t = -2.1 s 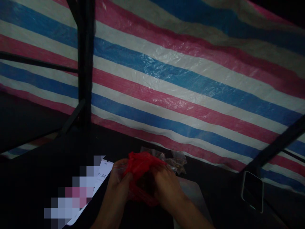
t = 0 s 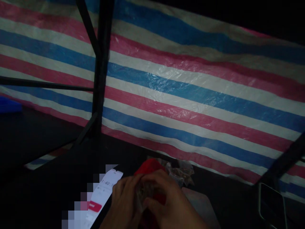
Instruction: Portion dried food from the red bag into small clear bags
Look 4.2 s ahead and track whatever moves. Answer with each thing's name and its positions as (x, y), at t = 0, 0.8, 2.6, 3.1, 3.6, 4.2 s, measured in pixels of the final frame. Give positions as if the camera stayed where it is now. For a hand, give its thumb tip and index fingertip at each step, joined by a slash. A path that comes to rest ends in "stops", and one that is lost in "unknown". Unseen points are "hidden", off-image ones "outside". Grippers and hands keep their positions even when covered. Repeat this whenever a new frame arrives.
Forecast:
red plastic bag: (150, 181) (150, 181) (150, 181) (151, 189) (148, 190) (151, 192)
small clear zip bag: (144, 195) (155, 202) (129, 205) (130, 197) (124, 197) hidden
left hand: (137, 194)/(142, 174) (147, 204)/(155, 180) (141, 201)/(130, 192) (140, 205)/(134, 183) (140, 195)/(131, 180) unknown
right hand: (149, 203)/(139, 182) (154, 211)/(153, 191) (154, 217)/(145, 211) (160, 188)/(149, 182) (154, 184)/(145, 184) (153, 192)/(138, 184)

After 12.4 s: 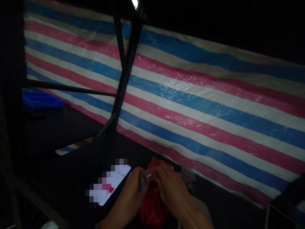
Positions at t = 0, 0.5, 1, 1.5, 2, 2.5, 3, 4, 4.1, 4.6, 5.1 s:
red plastic bag: (153, 197) (157, 192) (157, 198) (156, 193) (156, 192) (154, 191) (157, 193) (166, 199) stops
small clear zip bag: (145, 180) (138, 194) (132, 180) (131, 181) (133, 180) (132, 178) (138, 179) (152, 182) (151, 182) (152, 179) (148, 170)
left hand: (146, 181)/(148, 178) (145, 193)/(140, 190) (144, 184)/(133, 177) (142, 185)/(136, 178) (143, 183)/(140, 175) (143, 185)/(140, 177) unknown
right hand: (159, 178)/(149, 171) (156, 202)/(149, 189) (159, 213)/(154, 202) (163, 193)/(157, 178) (158, 195)/(154, 183) (155, 196)/(151, 189) (158, 188)/(154, 182) (169, 183)/(157, 175) (171, 183)/(157, 172) (166, 176)/(158, 166) (162, 180)/(158, 167)

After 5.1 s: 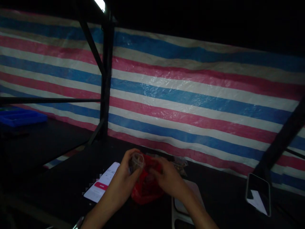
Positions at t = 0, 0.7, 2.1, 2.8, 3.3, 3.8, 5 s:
small clear zip bag: (137, 163) (174, 178) (153, 171) (186, 193) (192, 196) (192, 196) (191, 193)
left hand: (142, 164)/(141, 152) (170, 172)/(167, 162) (145, 176)/(143, 170) (153, 181)/(156, 170) (152, 183)/(155, 177) (150, 186)/(154, 180) unknown
right hand: (149, 169)/(146, 159) (179, 167)/(175, 170) (155, 163)/(152, 165) (189, 176)/(184, 180) (211, 180)/(205, 180) (208, 179)/(202, 180) (191, 178)/(187, 178)

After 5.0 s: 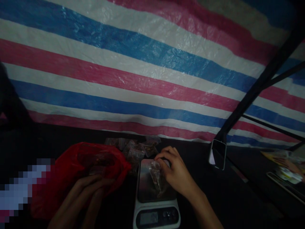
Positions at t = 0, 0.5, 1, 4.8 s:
small clear zip bag: (157, 177) (122, 194) (119, 196) (117, 168)
right hand: (160, 160)/(154, 162) (128, 182)/(127, 173) (128, 179)/(130, 178) (123, 153)/(133, 150)

